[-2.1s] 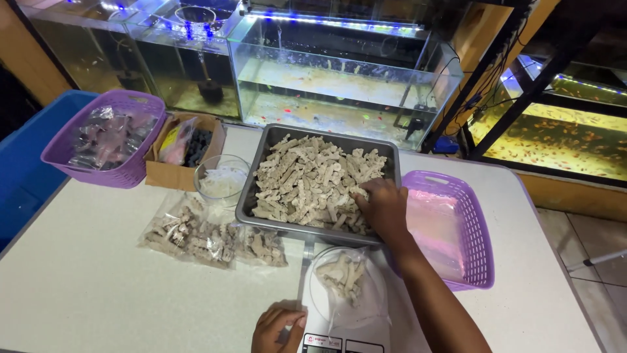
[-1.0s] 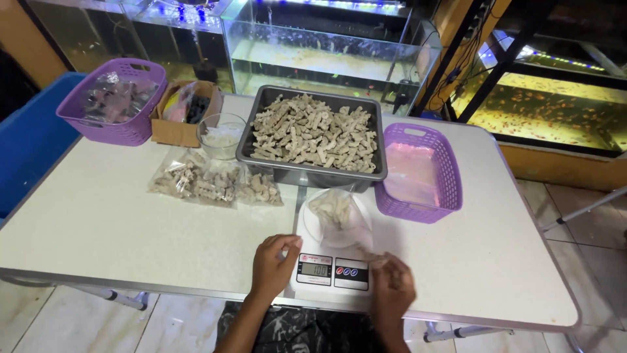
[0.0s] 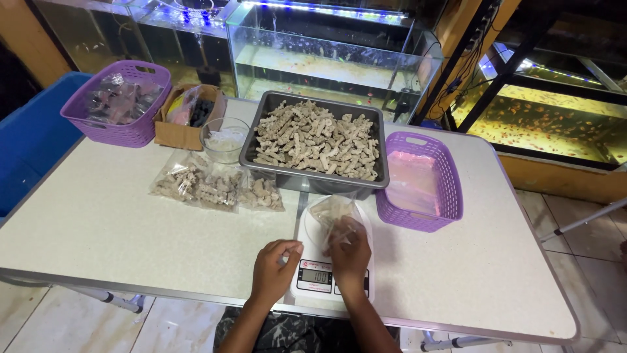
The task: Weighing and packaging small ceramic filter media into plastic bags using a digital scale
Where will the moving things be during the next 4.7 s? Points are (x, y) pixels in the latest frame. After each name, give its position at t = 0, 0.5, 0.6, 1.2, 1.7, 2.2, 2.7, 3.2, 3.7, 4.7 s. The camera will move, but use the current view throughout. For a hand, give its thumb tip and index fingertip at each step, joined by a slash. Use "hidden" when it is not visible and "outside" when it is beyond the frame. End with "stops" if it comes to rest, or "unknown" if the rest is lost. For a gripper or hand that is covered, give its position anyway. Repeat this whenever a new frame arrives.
beige ceramic filter stick: hidden hidden hidden hidden hidden hidden hidden hidden (353, 165) (390, 221)
right hand: (333, 239)/(343, 220) (390, 252)/(389, 247) (392, 250)/(391, 250) (378, 252)/(376, 254) (377, 253)/(376, 253) (377, 252)/(376, 253) (392, 220)/(393, 217) (369, 165)/(368, 153) (354, 171)/(350, 167) (399, 228)/(416, 216)

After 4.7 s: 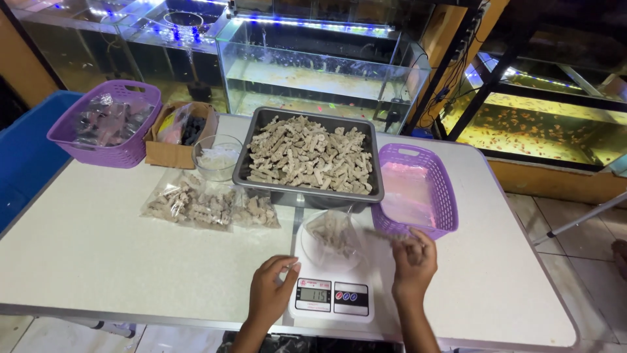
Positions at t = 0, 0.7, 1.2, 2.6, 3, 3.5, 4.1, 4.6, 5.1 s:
beige ceramic filter stick: (386, 236) (348, 264) (347, 246) hidden hidden hidden hidden hidden hidden
left hand: (298, 267)/(299, 260) (297, 268)/(298, 262) (297, 268)/(299, 262) (316, 278)/(304, 267) (316, 250)/(316, 257) (322, 218)/(313, 229) (324, 217)/(316, 228) (325, 254)/(322, 218) (321, 259)/(322, 227)
right hand: (395, 243)/(412, 231) (352, 285)/(350, 278) (357, 260)/(345, 258) (371, 267)/(375, 262) (357, 251)/(358, 261) (369, 226)/(372, 235) (335, 267)/(361, 217) (337, 258)/(354, 218) (347, 262)/(359, 242)

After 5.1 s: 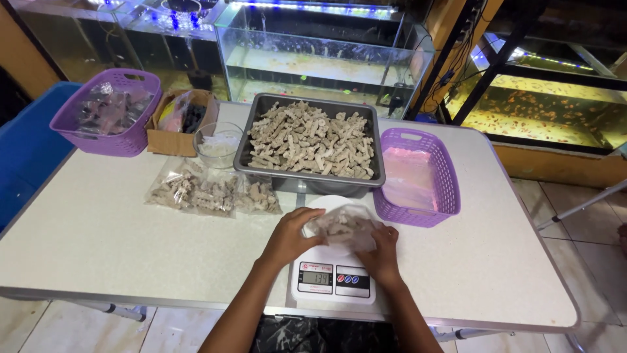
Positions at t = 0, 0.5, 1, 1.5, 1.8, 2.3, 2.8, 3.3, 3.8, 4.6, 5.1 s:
clear plastic bag of ceramic media: (342, 227) (340, 211) stops
left hand: (324, 243)/(324, 211) (325, 227)/(318, 202) (319, 218)/(321, 206) (318, 221)/(317, 206) (300, 212)/(301, 206) (296, 209)/(300, 207) (299, 210)/(301, 208) (299, 209)/(302, 207) (298, 210)/(300, 207) (301, 213)/(302, 208) (302, 214)/(304, 209)
right hand: (350, 246)/(361, 227) (347, 232)/(359, 217) (348, 232)/(360, 220) (347, 242)/(364, 219) (385, 227)/(384, 218) (384, 223)/(380, 229) (381, 223)/(380, 227) (381, 224)/(380, 227) (397, 194)/(398, 193) (360, 173)/(363, 176) (368, 165)/(371, 159)

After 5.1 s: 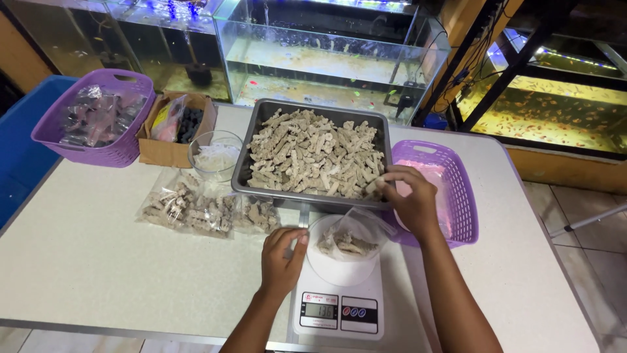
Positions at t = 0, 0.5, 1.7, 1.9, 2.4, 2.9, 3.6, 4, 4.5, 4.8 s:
beige ceramic filter stick: (377, 183) (370, 216) hidden hidden hidden hidden hidden hidden hidden hidden
beige ceramic filter stick: hidden hidden hidden hidden hidden hidden hidden (321, 152) (362, 230) (356, 241)
left hand: (305, 239)/(307, 233) (304, 236)/(305, 232) (298, 205)/(297, 200) (312, 180)/(302, 170) (322, 156)/(312, 142) (320, 162)/(315, 151) (322, 160)/(315, 151) (322, 155)/(317, 146) (364, 239)/(362, 223) (359, 241)/(364, 229)
right hand: (379, 186)/(383, 180) (385, 218)/(379, 205) (391, 249)/(390, 248) stops

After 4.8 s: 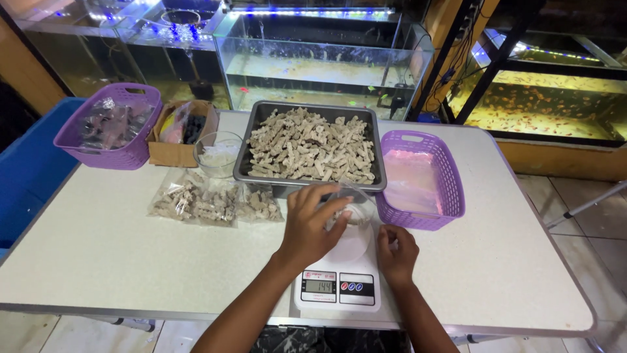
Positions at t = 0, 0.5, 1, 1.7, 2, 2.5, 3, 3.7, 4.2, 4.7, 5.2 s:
whitish ceramic filter stick: hidden hidden hidden hidden hidden hidden (265, 153) (261, 151) (298, 163) (351, 212) hidden
left hand: (347, 213)/(350, 202) (275, 208)/(275, 206) (285, 219)/(286, 218) (272, 219)/(276, 216) (276, 216)/(276, 213) (295, 167)/(290, 160) (269, 154)/(259, 146) (259, 154)/(252, 140) (292, 170)/(289, 155) (349, 219)/(352, 201) (303, 210)/(298, 209)

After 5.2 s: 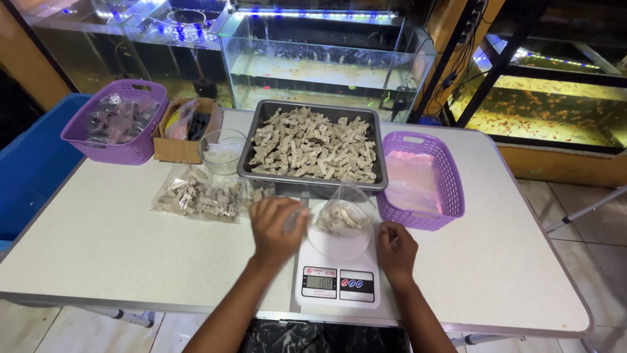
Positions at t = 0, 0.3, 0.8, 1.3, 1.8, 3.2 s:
left hand: (305, 209)/(301, 207) (273, 216)/(273, 218) (274, 221)/(277, 221) (291, 227)/(284, 225) (280, 221)/(282, 222) (297, 157)/(289, 146)

